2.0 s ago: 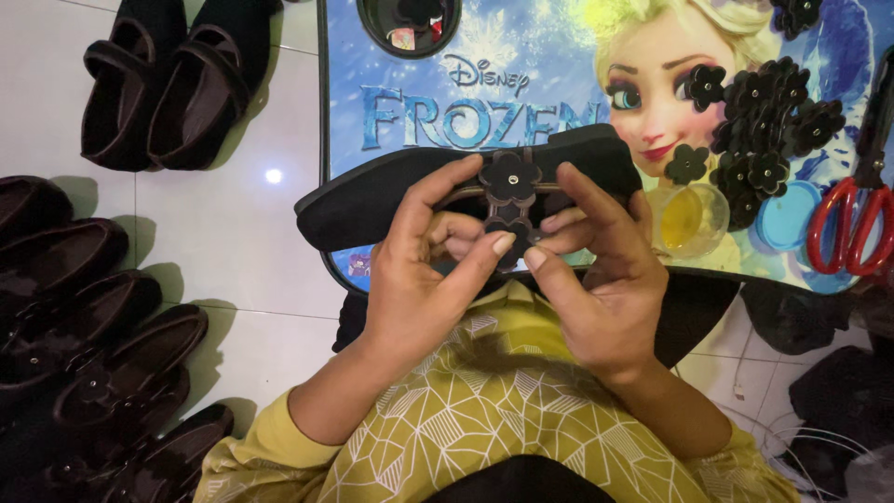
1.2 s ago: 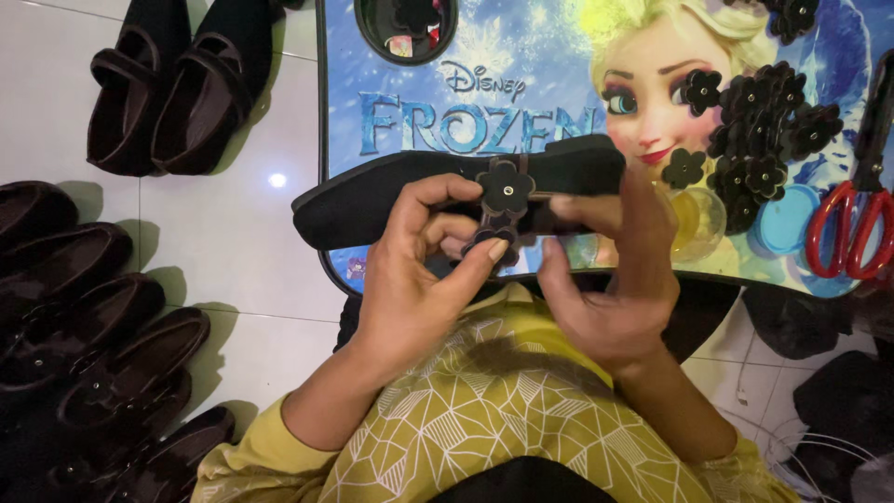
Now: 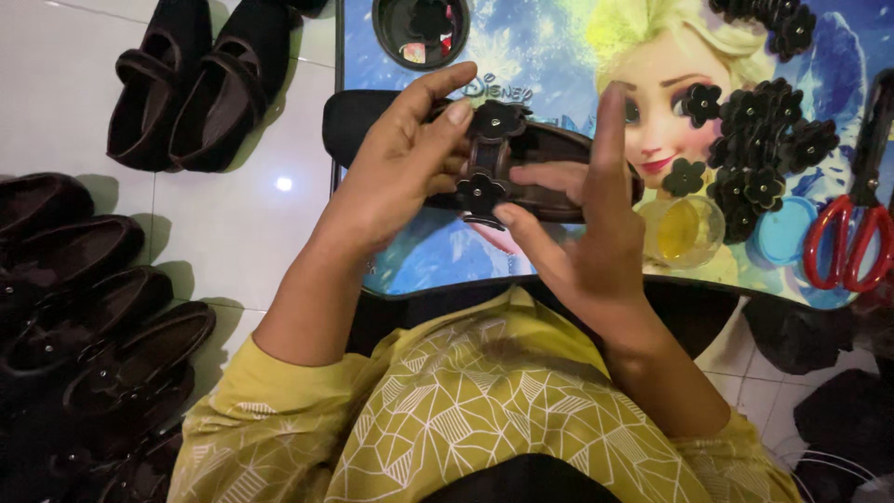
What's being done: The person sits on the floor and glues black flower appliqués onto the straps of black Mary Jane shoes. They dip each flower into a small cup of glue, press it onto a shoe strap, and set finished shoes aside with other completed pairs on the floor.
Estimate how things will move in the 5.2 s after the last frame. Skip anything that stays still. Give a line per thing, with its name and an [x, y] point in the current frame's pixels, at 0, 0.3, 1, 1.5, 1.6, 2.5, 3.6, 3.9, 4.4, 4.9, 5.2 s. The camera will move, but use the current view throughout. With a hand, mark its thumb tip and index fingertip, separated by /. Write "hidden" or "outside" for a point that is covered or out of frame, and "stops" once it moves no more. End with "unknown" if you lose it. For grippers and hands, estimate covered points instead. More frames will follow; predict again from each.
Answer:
black Mary Jane shoe with flowers: [482, 156] [483, 155] [482, 147] [487, 139] [485, 137] [481, 168] stops
black flower appliqué: [479, 193] [477, 189] [503, 184] [534, 128] [527, 131] [555, 239] [607, 276] [612, 275] [626, 278] [666, 296] [657, 302]
left hand: [459, 110]/[473, 74] [456, 151]/[450, 80] [446, 100]/[460, 44] [487, 83]/[471, 6] [493, 89]/[472, 7] [522, 242]/[502, 193] [585, 280]/[582, 213] [589, 283]/[588, 215] [608, 285]/[609, 221] [635, 304]/[647, 235] [632, 306]/[646, 231]
right hand: [508, 206]/[629, 104] [487, 198]/[605, 84] [529, 194]/[668, 107] [567, 137]/[676, 25] [560, 143]/[666, 28] [570, 261]/[602, 257] [632, 281]/[676, 248] [653, 290]/[695, 264] [665, 310]/[697, 299] [675, 320]/[672, 300] [678, 318]/[678, 296]

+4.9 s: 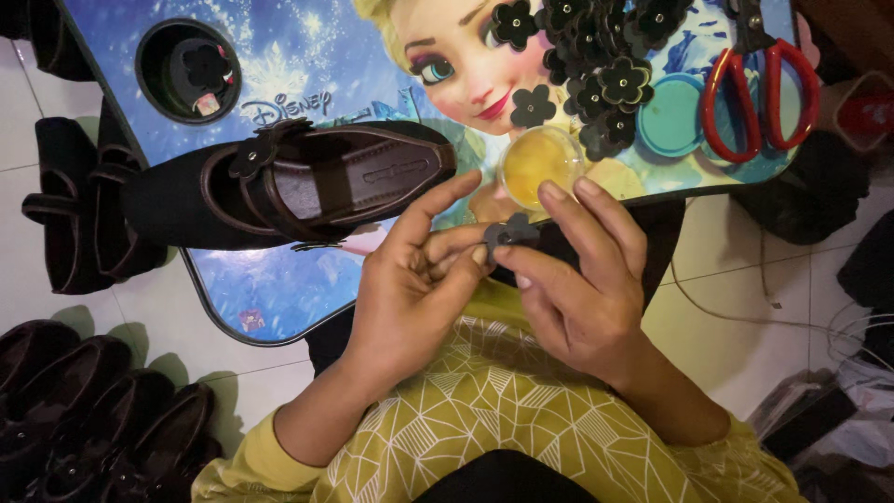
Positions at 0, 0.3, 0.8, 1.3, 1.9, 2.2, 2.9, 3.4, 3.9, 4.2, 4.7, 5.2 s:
black Mary Jane shoe with flowers: [289, 186] [289, 186] [289, 186] [289, 186] [289, 186] [278, 164] [263, 166] [253, 169] [180, 196] [180, 196] [180, 196] [207, 193]
black flower appliqué: [511, 238] [504, 247] [474, 258] [385, 289] [316, 256] [304, 219] [302, 173] [300, 177] [265, 242] [268, 254] [268, 238] [294, 206]
left hand: [480, 258]/[471, 182] [479, 262]/[467, 179] [440, 269]/[425, 186] [346, 305]/[331, 221] [247, 260]/[222, 217] [204, 185]/[189, 125] [210, 165]/[172, 77] [218, 160]/[174, 71] [219, 251]/[184, 228] [235, 270]/[218, 260] [223, 240]/[237, 236] [199, 209]/[191, 175]
right hand: [531, 259]/[511, 242] [536, 254]/[514, 235] [513, 291]/[489, 276] [427, 295]/[421, 285] [359, 262]/[312, 212] [326, 223]/[330, 99] [311, 167]/[327, 67] [306, 169]/[318, 66] [311, 229]/[291, 93] [299, 251]/[286, 93] [302, 243]/[314, 103] [312, 197]/[303, 75]

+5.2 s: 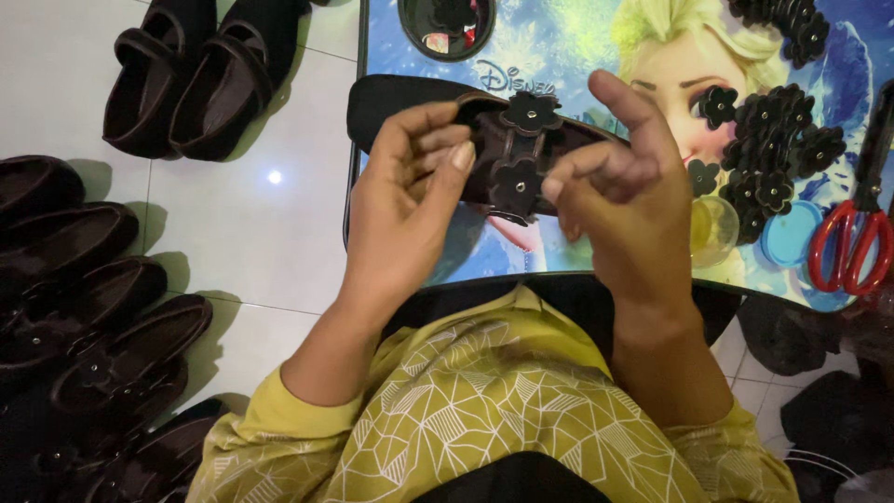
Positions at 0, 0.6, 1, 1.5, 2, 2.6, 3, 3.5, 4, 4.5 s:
black Mary Jane shoe with flowers: [497, 147] [504, 141] [504, 136] [504, 129] [502, 130] [500, 132] [498, 131] [501, 129] [505, 129] [509, 135]
black flower appliqué: [518, 186] [544, 157] [543, 165] [537, 162] [535, 162] [534, 165] [531, 165] [519, 165] [520, 160] [513, 167]
left hand: [469, 154]/[456, 119] [518, 92]/[510, 27] [515, 140]/[502, 18] [526, 163]/[502, 14] [530, 164]/[504, 13] [530, 170]/[501, 16] [528, 170]/[500, 18] [523, 177]/[497, 44] [520, 168]/[507, 61] [508, 168]/[486, 48]
right hand: [554, 188]/[601, 83] [577, 155]/[620, 47] [575, 166]/[620, 57] [570, 162]/[616, 58] [573, 162]/[619, 57] [572, 157]/[619, 53] [568, 161]/[612, 57] [563, 144]/[603, 74] [552, 135]/[551, 66] [500, 210]/[605, 113]

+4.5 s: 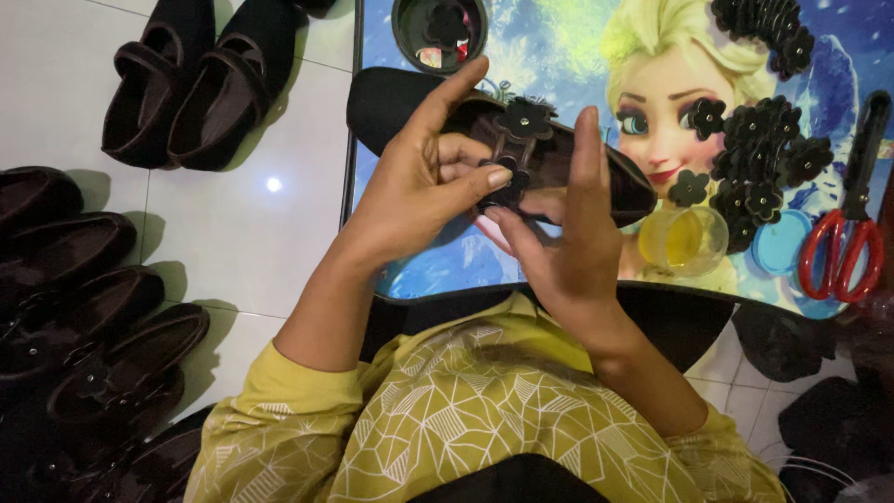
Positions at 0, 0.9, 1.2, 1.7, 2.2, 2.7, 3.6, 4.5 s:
black Mary Jane shoe with flowers: [500, 149] [503, 150] [533, 160] [529, 151] [530, 147] [479, 174] [126, 490] [15, 453]
black flower appliqué: [504, 180] [506, 161] [532, 140] [538, 139] [527, 121] [490, 190] [174, 444] hidden
left hand: [500, 181]/[477, 64] [515, 154]/[509, 44] [559, 77]/outside [517, 160]/[532, 98] [524, 154]/[493, 69] [398, 124]/[372, 75] outside [177, 195]/[74, 152]
right hand: [493, 221]/[594, 128] [517, 271]/[602, 190] [591, 277]/[707, 228] [552, 153]/[656, 90] [553, 167]/[692, 111] [562, 230]/[681, 147] [481, 205]/[544, 130] [439, 243]/[496, 160]

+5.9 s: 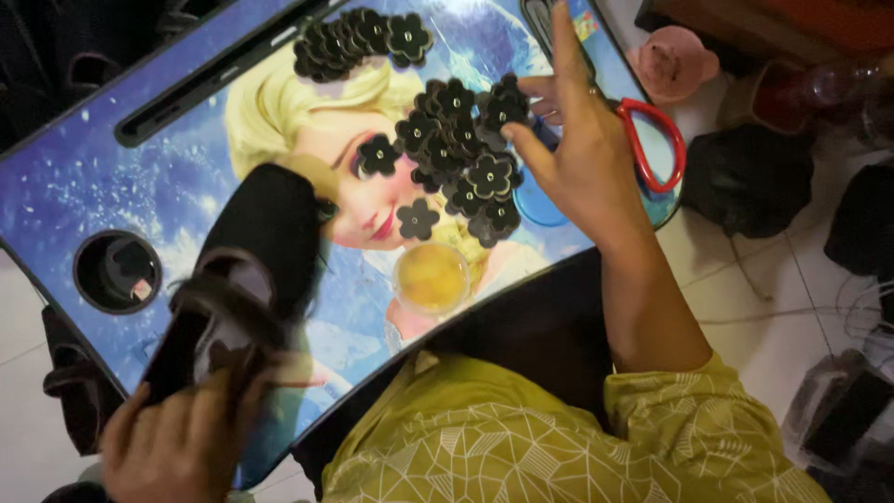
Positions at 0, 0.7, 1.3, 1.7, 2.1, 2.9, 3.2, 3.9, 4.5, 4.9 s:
black Mary Jane shoe: [237, 314] [218, 312] stops
black flower appliqué: [377, 155] [383, 149] [363, 163] [340, 317] [352, 317] [410, 320] [409, 327] [411, 331] [390, 332] [377, 345]
left hand: [250, 382]/[207, 372] [377, 164]/[364, 122] [344, 190]/[339, 178] [323, 335]/[322, 311] [342, 343]/[310, 298] [374, 350]/[363, 289] [371, 349]/[343, 279] [371, 352]/[318, 277] [347, 357]/[301, 281] [295, 373]/[238, 338]
right hand: [510, 134]/[574, 18] [534, 175]/[618, 69] [526, 253]/[511, 201] [425, 345]/[432, 286] [428, 350]/[445, 294] [429, 358]/[410, 330] [449, 345]/[409, 325] [446, 350]/[407, 331] [444, 342]/[421, 339] [393, 347]/[385, 297]

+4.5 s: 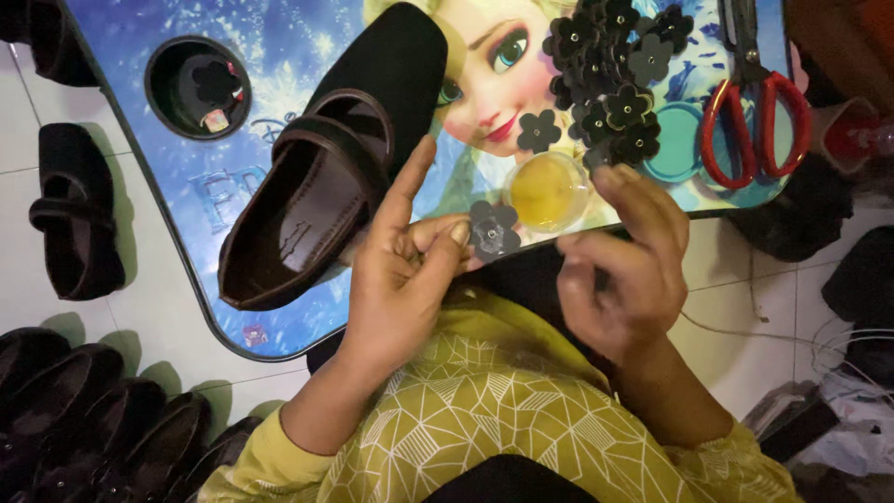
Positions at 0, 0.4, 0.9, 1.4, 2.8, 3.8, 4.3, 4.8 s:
black Mary Jane shoe: [332, 156] [332, 156] [325, 171] [301, 197] [307, 185] [273, 173] [289, 171] [282, 172]
black flower appliqué: [492, 231] [484, 237] [380, 256] [323, 263] [309, 235] [328, 215] [335, 208] [332, 220]
black flower appliqué: [669, 28] [669, 28] [669, 28] [669, 28] [669, 28] [669, 28] [675, 39] [691, 68]
left hand: [462, 237]/[427, 149] [420, 233]/[379, 178] [333, 242]/[324, 241] [215, 242]/[301, 250] [319, 245]/[289, 254] [333, 194]/[294, 233] [234, 125]/[235, 103] [287, 151]/[252, 150]
right hand: [565, 246]/[564, 231] [511, 239]/[560, 173] [415, 249]/[423, 137] [352, 254]/[338, 149] [482, 269]/[541, 172] outside [672, 61]/outside [736, 72]/outside

